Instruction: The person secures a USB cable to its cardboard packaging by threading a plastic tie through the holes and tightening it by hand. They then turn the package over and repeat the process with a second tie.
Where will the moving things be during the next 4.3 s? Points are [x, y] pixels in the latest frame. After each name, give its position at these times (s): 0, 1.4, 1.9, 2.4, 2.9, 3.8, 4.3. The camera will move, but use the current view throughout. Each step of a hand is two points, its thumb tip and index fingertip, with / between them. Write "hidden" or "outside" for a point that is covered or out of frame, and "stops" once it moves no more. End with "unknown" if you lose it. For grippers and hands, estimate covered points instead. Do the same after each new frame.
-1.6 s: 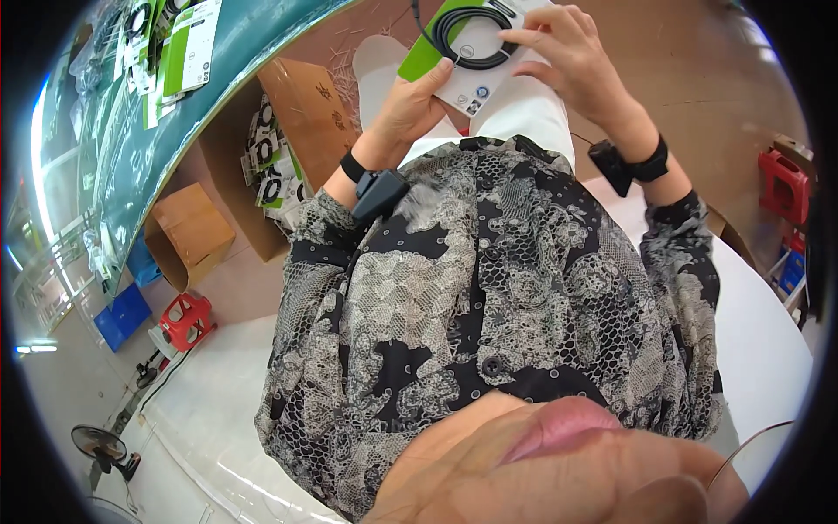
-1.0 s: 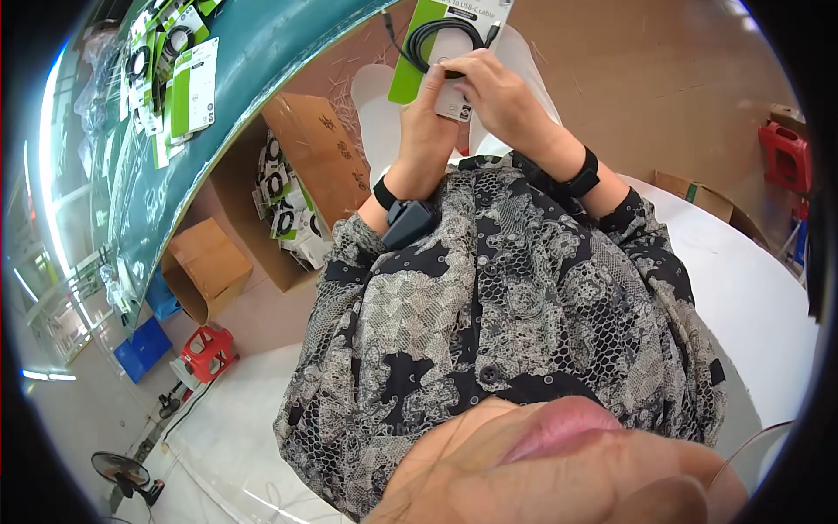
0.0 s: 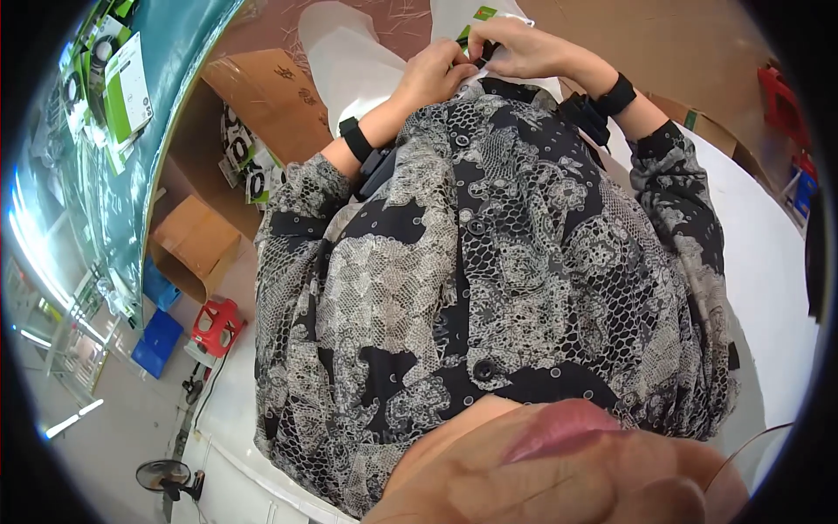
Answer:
green and white card with coiled black USB cable: [490, 39] [485, 50] [485, 49] [467, 16] outside [461, 18] [456, 7]
left hand: [476, 72]/[465, 65] [461, 89]/[458, 82] [457, 75]/[458, 65] [435, 12]/[445, 13] outside/[453, 9] [432, 10]/[457, 8] [427, 14]/[453, 3]
right hand: [489, 59]/[479, 48] [488, 83]/[474, 71] [518, 24]/[514, 11] outside outside [465, 56]/outside [464, 42]/outside

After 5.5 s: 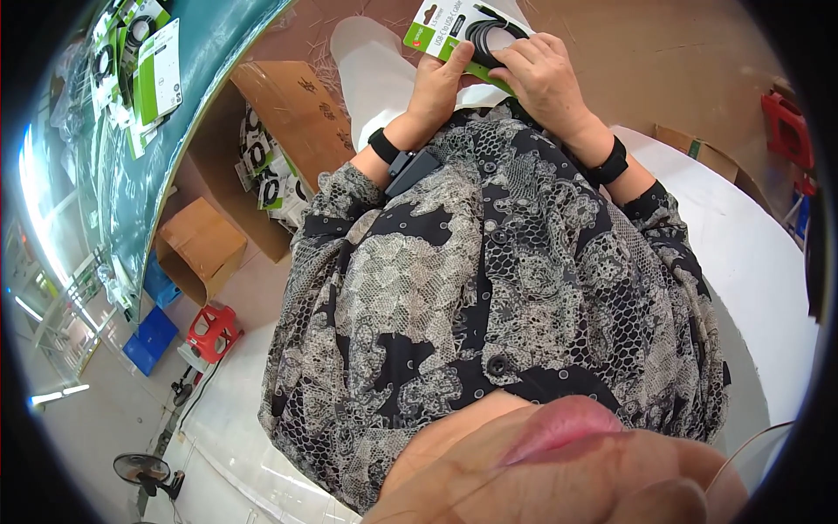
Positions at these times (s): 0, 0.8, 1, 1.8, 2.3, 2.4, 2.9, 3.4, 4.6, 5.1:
green and white card with coiled black USB cable: [474, 39] [488, 60] [487, 64] [470, 21] [464, 22] [467, 19] outside outside outside outside
left hand: [464, 41]/[477, 39] [484, 64]/[483, 64] [482, 62]/[479, 61] [461, 30]/[468, 36] [454, 33]/[460, 37] [456, 33]/[460, 36] [425, 11]/[435, 9] outside outside outside
right hand: [499, 73]/[499, 53] [492, 49]/[487, 45] [483, 45]/[482, 40] [475, 59]/[475, 41] [478, 52]/[478, 39] [479, 50]/[477, 37] unknown

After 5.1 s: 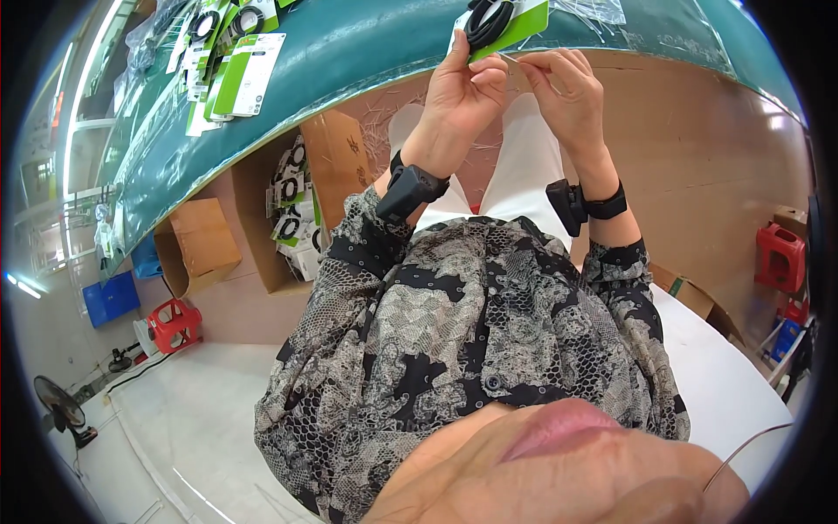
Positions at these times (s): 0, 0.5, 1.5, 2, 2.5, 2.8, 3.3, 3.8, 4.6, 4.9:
green and white card with coiled black USB cable: [498, 21] [503, 23] [467, 25] [514, 30] [512, 36] [487, 32] [498, 57] [492, 53] [547, 148] [557, 165]
white plastic zip tie: [511, 59] [507, 60] [491, 55] [524, 72] [498, 78] [499, 81] [510, 106] [501, 97] hidden hidden
left hand: [450, 29]/[477, 46] [454, 32]/[479, 51] [442, 33]/[468, 35] [464, 36]/[501, 41] [477, 44]/[500, 45] [479, 52]/[481, 35] [490, 74]/[491, 56] [485, 78]/[481, 59] [515, 133]/[527, 102] [519, 139]/[546, 129]
right hand: [528, 66]/[528, 60] [523, 66]/[524, 59] [519, 64]/[523, 64] [527, 65]/[529, 48] [550, 71]/[559, 54] [577, 61]/[614, 39] [548, 58]/[575, 36] [523, 102]/[519, 95] [522, 137]/[522, 123] [519, 149]/[523, 132]

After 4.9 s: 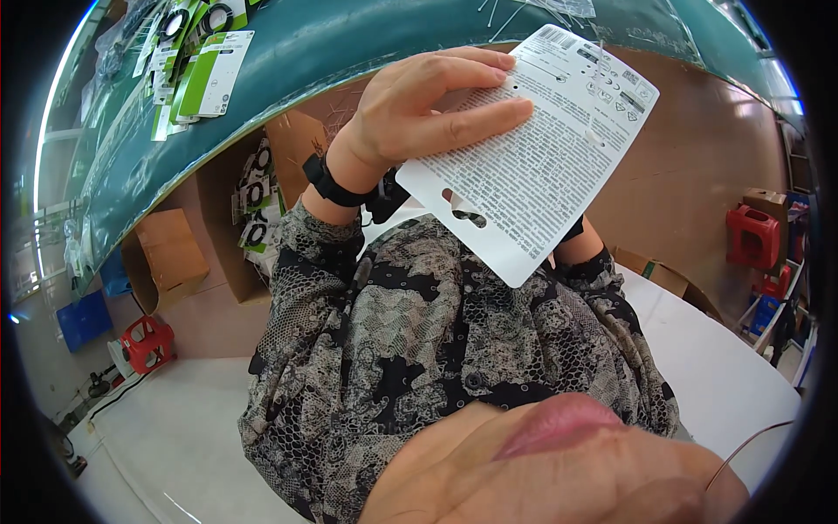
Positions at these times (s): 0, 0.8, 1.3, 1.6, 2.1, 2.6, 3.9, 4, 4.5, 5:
green and white card with coiled black USB cable: [534, 151] [528, 147] [523, 148] [531, 160] [522, 157] [464, 43] [455, 43] stops
white plastic zip tie: hidden hidden hidden hidden hidden [495, 93] [498, 80] stops
left hand: [498, 125]/[528, 112] [500, 136]/[513, 96] [495, 139]/[513, 103] [499, 148]/[524, 122] [492, 143]/[514, 114] [472, 77]/[468, 54] [472, 68]/[459, 50] stops
right hand: [492, 139]/[496, 121] [487, 151]/[495, 128] [491, 157]/[490, 137] [492, 173]/[490, 160] [484, 174]/[480, 164] [529, 99]/[537, 89] [513, 74]/[516, 67] stops

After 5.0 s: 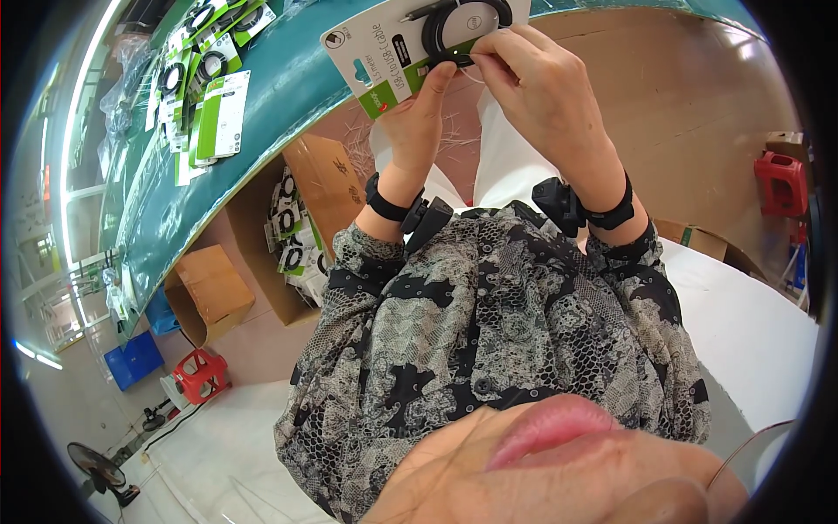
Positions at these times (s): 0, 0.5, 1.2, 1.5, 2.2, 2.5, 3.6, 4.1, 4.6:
green and white card with coiled black USB cable: [424, 42] [418, 37] [421, 41] [421, 40] [423, 43] [448, 51] [456, 62] [453, 67] [482, 82]
white plastic zip tie: [469, 68] [465, 67] [465, 69] [461, 70] [452, 71] [471, 83] hidden hidden hidden
left hand: [449, 67]/[431, 51] [439, 60]/[417, 41] [443, 66]/[425, 48] [443, 66]/[425, 48] [428, 66]/[419, 45] [438, 75]/[434, 49] [463, 83]/[469, 73] [459, 86]/[463, 74] [479, 105]/[482, 89]

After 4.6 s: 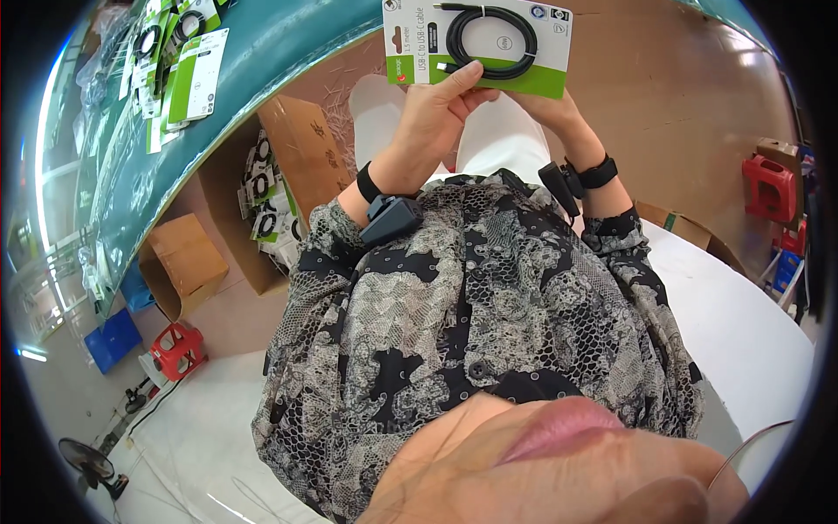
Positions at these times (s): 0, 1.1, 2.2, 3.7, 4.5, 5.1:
green and white card with coiled black USB cable: [478, 45] [461, 45] [412, 24] [405, 1] outside [403, 5]
left hand: [474, 67]/[478, 51] [453, 57]/[449, 40] [440, 51]/[446, 41] [393, 21]/[412, 14] stops
right hand: [492, 79]/[486, 56] [517, 43]/[504, 25] outside [482, 23]/[480, 15] [481, 21]/[478, 12] [468, 24]/[465, 15]

